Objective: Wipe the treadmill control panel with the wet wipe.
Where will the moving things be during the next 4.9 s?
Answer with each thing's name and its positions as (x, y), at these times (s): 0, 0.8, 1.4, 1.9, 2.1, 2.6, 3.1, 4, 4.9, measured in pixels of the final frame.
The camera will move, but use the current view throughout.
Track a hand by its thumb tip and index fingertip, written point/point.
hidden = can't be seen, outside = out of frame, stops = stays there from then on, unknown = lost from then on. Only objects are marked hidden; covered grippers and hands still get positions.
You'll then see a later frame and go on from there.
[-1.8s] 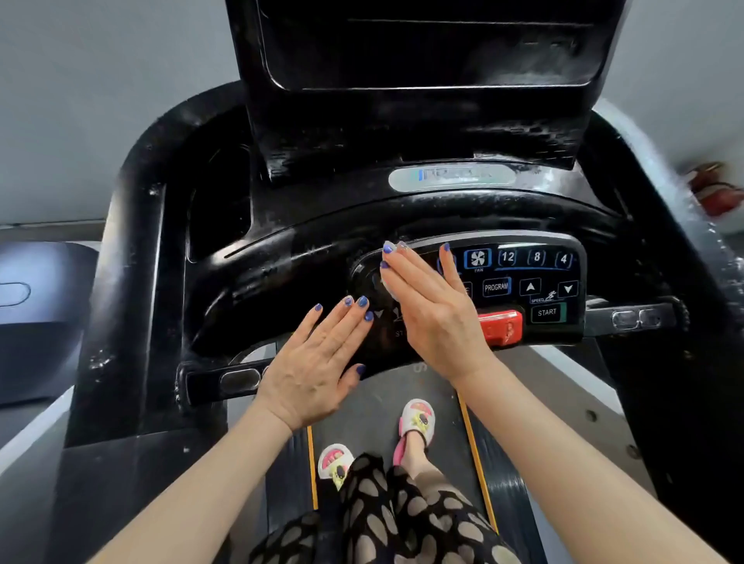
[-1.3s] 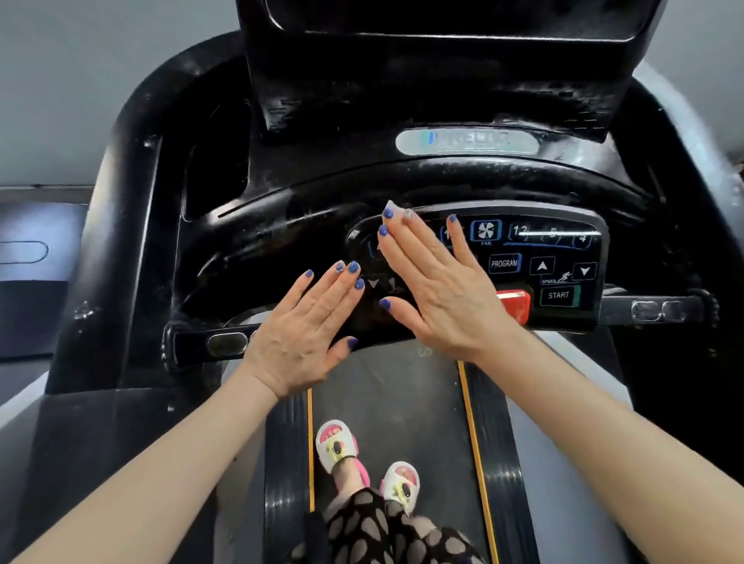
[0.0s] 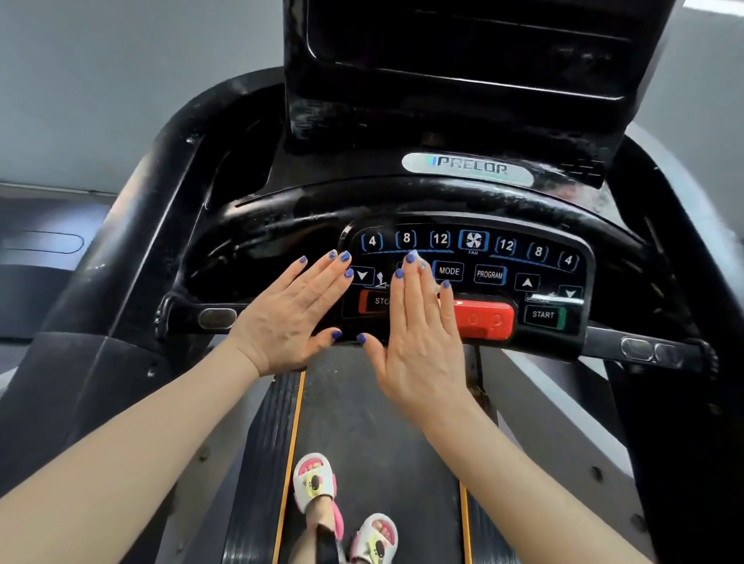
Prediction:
white wet wipe: (415, 263) (469, 294) (446, 266) (443, 241) (424, 214) (442, 219) (459, 251) (461, 213) (537, 291)
left hand: (340, 322)/(348, 264) (371, 317)/(379, 270) (372, 318)/(379, 270) (372, 317)/(379, 269) (372, 317)/(379, 269) (371, 316)/(378, 268) (398, 297)/(404, 250) (396, 300)/(409, 256) (441, 311)/(446, 263)
right hand: (368, 329)/(404, 272) (461, 357)/(461, 299) (435, 325)/(436, 274) (432, 301)/(433, 250) (415, 274)/(416, 223) (451, 275)/(439, 225) (451, 317)/(448, 263) (457, 267)/(453, 218) (494, 341)/(524, 295)

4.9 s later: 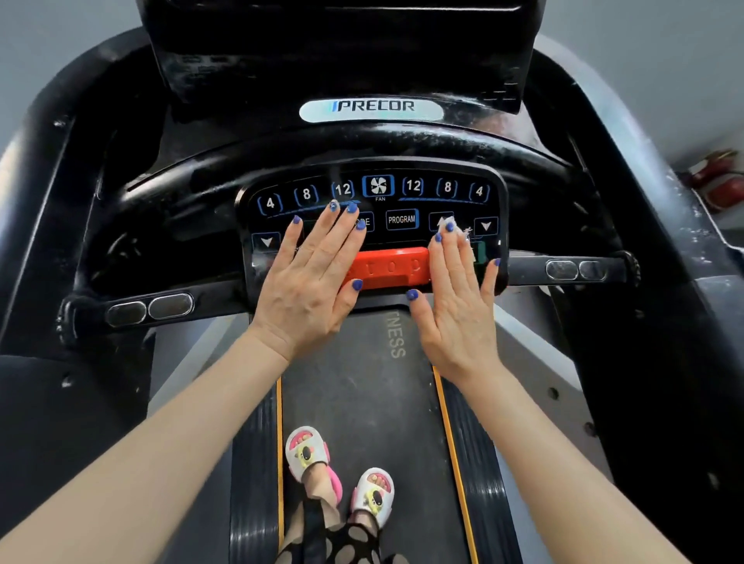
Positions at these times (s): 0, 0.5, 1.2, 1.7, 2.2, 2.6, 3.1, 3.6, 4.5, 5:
white wet wipe: (450, 228) (462, 240) (404, 167) (436, 156) (481, 228) (484, 232) (486, 255) (489, 253) (514, 272) (518, 244)
left hand: (354, 265)/(351, 214) (365, 265)/(363, 216) (365, 266)/(361, 216) (365, 267)/(363, 218) (365, 267)/(363, 217) (367, 269)/(364, 216) (419, 270)/(423, 216) (452, 280)/(458, 227) (469, 294)/(483, 243) (461, 295)/(485, 244)
right hand: (415, 286)/(440, 235) (436, 296)/(449, 246) (405, 229)/(399, 178) (435, 221)/(428, 167) (450, 279)/(475, 227) (446, 284)/(476, 236) (471, 307)/(478, 259) (502, 302)/(483, 263) (521, 276)/(522, 259) (507, 316)/(519, 250)

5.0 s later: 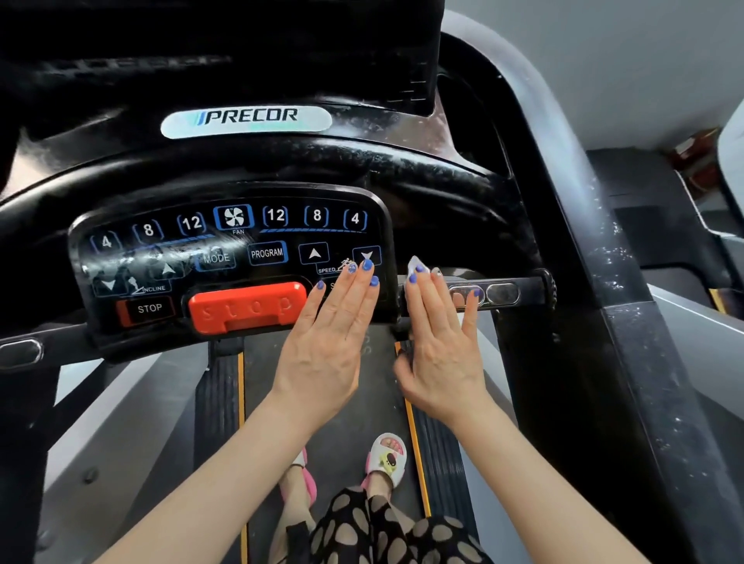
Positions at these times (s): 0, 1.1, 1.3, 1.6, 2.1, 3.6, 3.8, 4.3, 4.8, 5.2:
white wet wipe: (417, 267) (453, 282) (468, 280) (486, 286) (500, 288) (522, 193) (525, 182) (518, 172) (544, 260) (571, 266)
left hand: (348, 329)/(368, 274) (388, 343)/(417, 284) (394, 343)/(419, 282) (418, 336)/(439, 277) (427, 335)/(452, 282) (456, 248)/(458, 192) (457, 248)/(458, 190) (486, 263)/(472, 209) (490, 300)/(482, 243) (487, 312)/(483, 257)
right hand: (406, 346)/(416, 275) (450, 343)/(466, 273) (464, 337)/(481, 264) (478, 354)/(501, 280) (518, 303)/(509, 292) (504, 222)/(519, 190) (514, 214)/(522, 186) (511, 211)/(515, 169) (554, 303)/(555, 257) (574, 320)/(574, 274)

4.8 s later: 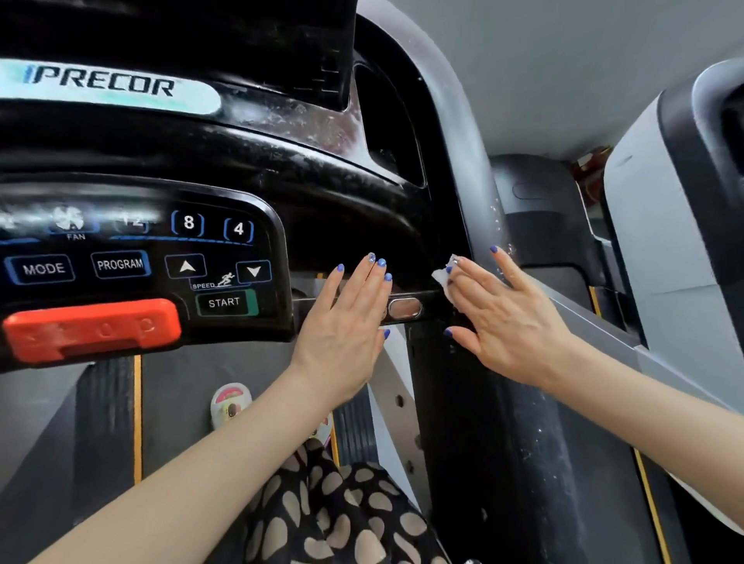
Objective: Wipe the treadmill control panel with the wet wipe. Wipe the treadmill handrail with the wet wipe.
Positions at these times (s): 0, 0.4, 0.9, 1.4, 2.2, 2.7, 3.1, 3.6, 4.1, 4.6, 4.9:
white wet wipe: (446, 277) (468, 287) (476, 251) (420, 117) (375, 7) (389, 16) (400, 22) (413, 31) (425, 40) (433, 53) (425, 55)
left hand: (389, 320)/(385, 261) (387, 331)/(384, 275) (384, 307)/(393, 254) (328, 154)/(342, 119) (347, 142)/(354, 113) (335, 142)/(344, 116) stops
right hand: (450, 322)/(457, 274) (465, 340)/(471, 293) (500, 280)/(480, 270) (441, 132)/(423, 116) (377, 25)/(377, 34) outside (378, 46)/(386, 20) (384, 25)/(398, 9) (394, 62)/(419, 41) (400, 75)/(429, 59) (411, 43)/(439, 57)

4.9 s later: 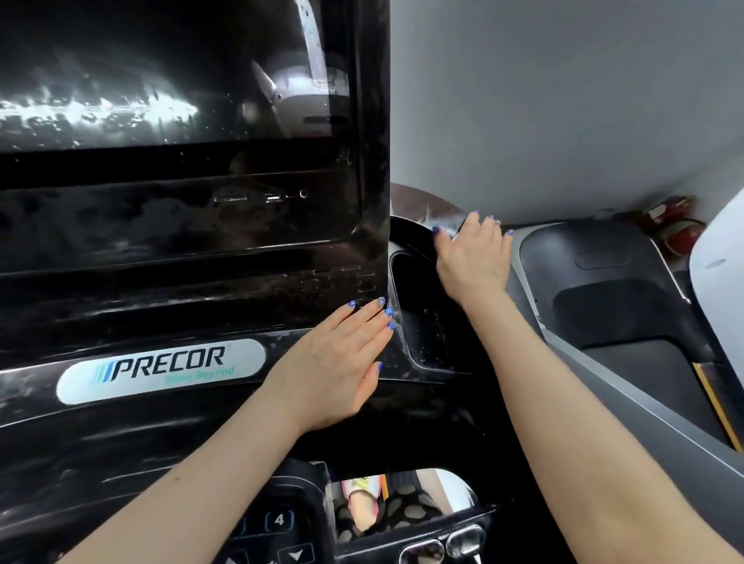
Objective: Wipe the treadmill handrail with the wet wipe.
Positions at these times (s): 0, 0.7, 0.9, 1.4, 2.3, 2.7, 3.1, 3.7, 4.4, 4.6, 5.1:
white wet wipe: (462, 226) (492, 246) (483, 239) (505, 293) (489, 292) (494, 332) (500, 341) (503, 341) (536, 411) (532, 418) (522, 440)
left hand: (377, 361)/(382, 323) (376, 360)/(381, 323) (376, 360)/(381, 323) (371, 366)/(375, 335) (379, 374)/(385, 329) stops
right hand: (446, 224)/(477, 220) (438, 268)/(492, 245) (469, 237)/(497, 253) (461, 319)/(496, 283) (497, 286)/(518, 272) (484, 346)/(523, 312) (489, 351)/(529, 317) (493, 347)/(532, 314) (512, 421)/(554, 382) (509, 421)/(564, 392) (484, 449)/(554, 421)

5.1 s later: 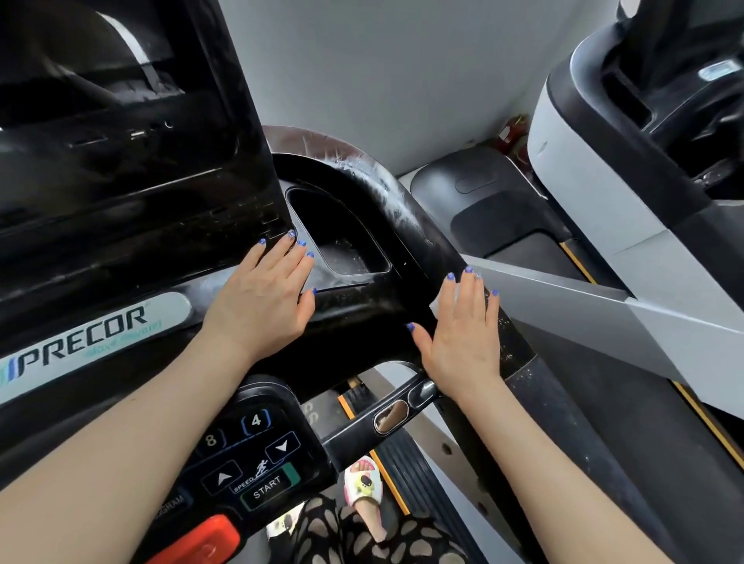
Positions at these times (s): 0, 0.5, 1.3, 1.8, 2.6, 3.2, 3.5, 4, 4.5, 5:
white wet wipe: (439, 302) (444, 267) (451, 288) (454, 305) (479, 299) (496, 330) (506, 337) (521, 327) (530, 354) (537, 406)
left hand: (308, 290)/(299, 257) (307, 289)/(298, 259) (307, 289)/(299, 260) (402, 270)/(433, 227) (416, 294)/(431, 238) (433, 323)/(463, 273) (431, 321)/(464, 272) (461, 358)/(474, 306) (458, 373)/(469, 323) (435, 423)/(432, 370)
right hand: (415, 321)/(458, 279) (445, 275)/(443, 256) (427, 325)/(426, 285) (426, 334)/(450, 300) (446, 318)/(483, 288) (460, 348)/(500, 318) (465, 353)/(510, 323) (486, 341)/(524, 317) (502, 380)/(528, 337) (548, 466)/(528, 396)

